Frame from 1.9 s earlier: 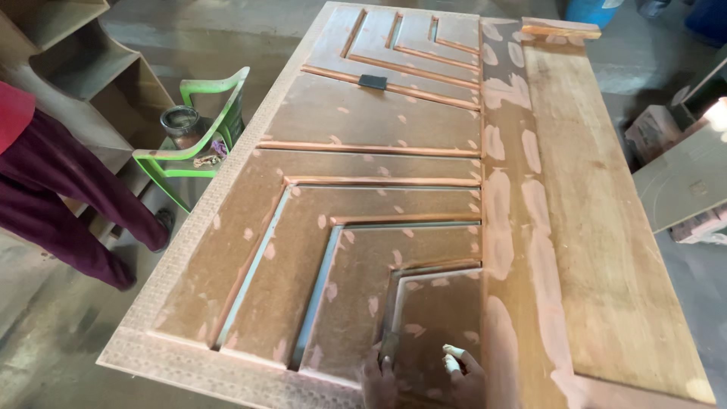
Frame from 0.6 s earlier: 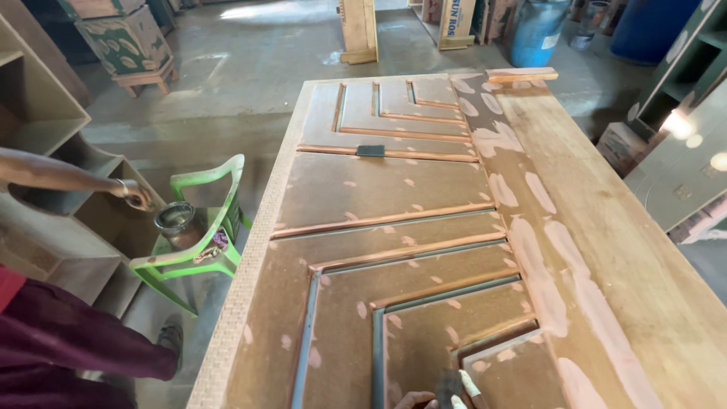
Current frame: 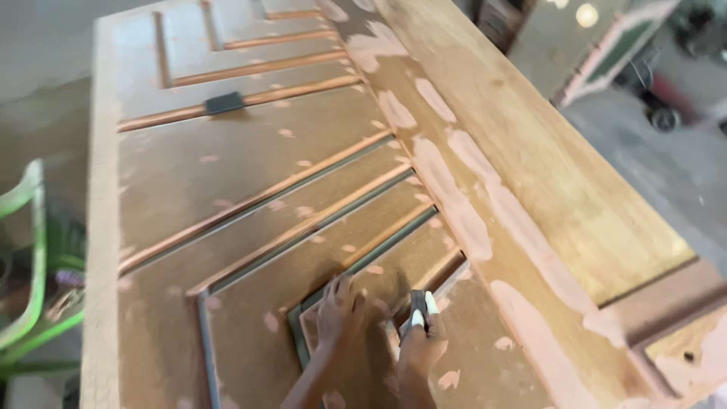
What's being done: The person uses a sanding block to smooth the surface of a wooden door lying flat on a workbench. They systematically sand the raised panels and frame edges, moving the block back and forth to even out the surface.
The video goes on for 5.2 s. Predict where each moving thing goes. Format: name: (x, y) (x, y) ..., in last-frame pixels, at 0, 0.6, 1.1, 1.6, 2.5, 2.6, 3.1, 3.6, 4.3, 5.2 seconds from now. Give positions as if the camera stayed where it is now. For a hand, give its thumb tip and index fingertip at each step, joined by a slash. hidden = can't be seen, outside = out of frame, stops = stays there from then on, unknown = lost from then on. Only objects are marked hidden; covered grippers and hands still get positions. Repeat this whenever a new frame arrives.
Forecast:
small folded gray sandpaper block: (418, 306) (429, 280) (433, 302) (429, 268) (426, 263) (430, 262) (428, 253) (420, 269) (419, 263) (447, 239)
left hand: (362, 295)/(348, 277) (380, 266)/(361, 247) (380, 268)/(359, 250) (380, 268)/(359, 250) (373, 262)/(399, 241) (393, 252)/(410, 232) (406, 250)/(411, 223) (406, 252)/(411, 224) (404, 252)/(409, 224) (393, 258)/(408, 227)
right hand: (416, 319)/(418, 299) (418, 283)/(433, 271) (444, 300)/(456, 284) (418, 282)/(443, 264) (412, 276)/(426, 264) (414, 275)/(430, 261) (413, 270)/(431, 250) (407, 289)/(421, 270) (405, 286)/(418, 267) (429, 260)/(441, 246)

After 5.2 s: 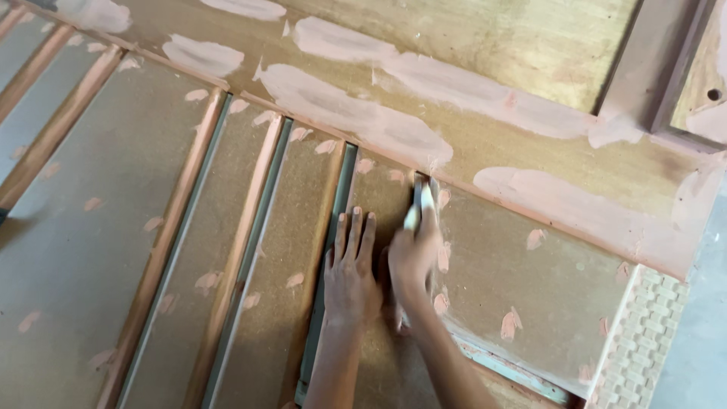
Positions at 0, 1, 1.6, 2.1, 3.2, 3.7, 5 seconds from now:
small folded gray sandpaper block: (418, 198) (421, 222) (420, 236) (421, 238) (416, 276) (416, 221) (422, 178)
left hand: (376, 260)/(368, 214) (373, 258)/(372, 210) (391, 253)/(374, 217) (395, 253)/(377, 217) (389, 252)/(374, 216) (377, 256)/(377, 216) (384, 252)/(374, 218)
right hand: (415, 234)/(417, 209) (417, 237)/(425, 195) (416, 271)/(422, 242) (418, 284)/(421, 251) (412, 309)/(412, 256) (413, 242)/(410, 213) (423, 197)/(427, 174)

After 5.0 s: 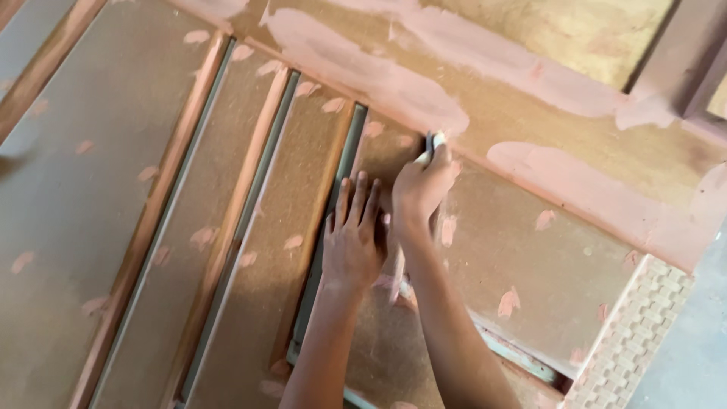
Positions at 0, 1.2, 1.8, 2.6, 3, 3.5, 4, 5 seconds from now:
left hand: (382, 219)/(374, 183) (381, 218)/(372, 181) (383, 228)/(375, 179) (376, 218)/(367, 179) (375, 210)/(372, 182) (377, 215)/(374, 185) (373, 218)/(373, 187) (362, 220)/(361, 191)
right hand: (429, 164)/(436, 139) (440, 173)/(439, 152) (407, 181)/(416, 154) (389, 199)/(422, 160) (406, 215)/(430, 164) (412, 205)/(432, 166) (411, 192)/(433, 148) (411, 202)/(446, 157)

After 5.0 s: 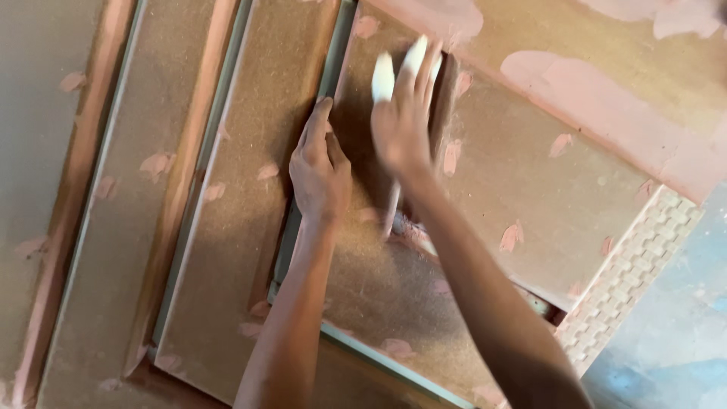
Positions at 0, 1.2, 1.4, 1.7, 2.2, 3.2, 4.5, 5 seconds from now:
small folded gray sandpaper block: hidden (450, 243) (396, 231) (389, 266) (397, 241) (405, 271) (403, 241) (410, 234)
left hand: (327, 139)/(325, 103) (333, 138)/(329, 108) (332, 136)/(326, 110) (332, 135)/(323, 113) (332, 135)/(320, 114) (436, 291)/(402, 262) (387, 266)/(397, 237) (394, 261)/(395, 239)
right hand: (385, 118)/(428, 61) (473, 290)/(450, 250) (423, 286)/(407, 232) (411, 275)/(391, 255) (408, 272)/(387, 246) (441, 319)/(409, 290) (455, 181)/(481, 139) (451, 182)/(476, 142)

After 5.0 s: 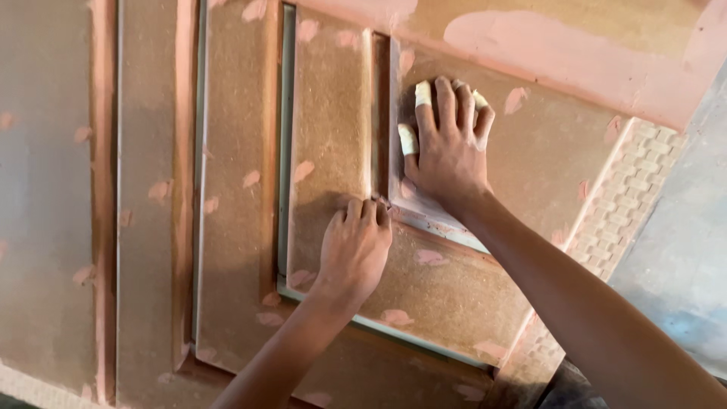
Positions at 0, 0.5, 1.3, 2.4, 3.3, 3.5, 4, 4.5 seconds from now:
small folded gray sandpaper block: (382, 206) (376, 226) hidden hidden hidden hidden hidden hidden
left hand: (370, 232)/(370, 213) (359, 247)/(359, 226) (385, 231)/(379, 228) (380, 238)/(369, 237) (379, 236)/(374, 226) (373, 231)/(369, 222) (378, 215)/(366, 215) (374, 238)/(372, 229)
right hand: (414, 151)/(429, 109) (414, 157)/(429, 107) (414, 153)/(426, 106) (412, 155)/(427, 111) (400, 146)/(423, 110) stops

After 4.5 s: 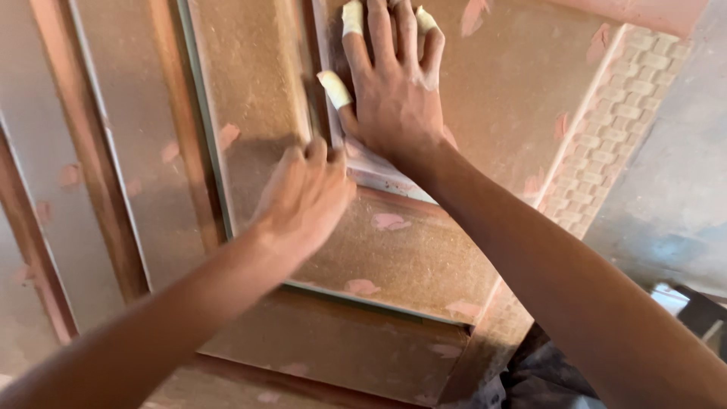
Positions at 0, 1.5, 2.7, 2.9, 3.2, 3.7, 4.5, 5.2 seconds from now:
small folded gray sandpaper block: hidden (331, 175) (336, 172) (327, 177) (328, 187) (335, 187) (324, 196) (338, 166)
left hand: (314, 201)/(310, 191) (298, 199)/(315, 171) (330, 169)/(319, 130) (317, 185)/(304, 162) (318, 201)/(308, 197) (309, 205)/(315, 192) (308, 195)/(306, 194) (321, 209)/(318, 199)
right hand: (325, 85)/(353, 31) (331, 93)/(356, 32) (331, 88)/(357, 25) (331, 96)/(354, 33) (329, 97)/(349, 39) (322, 101)/(350, 37) stops

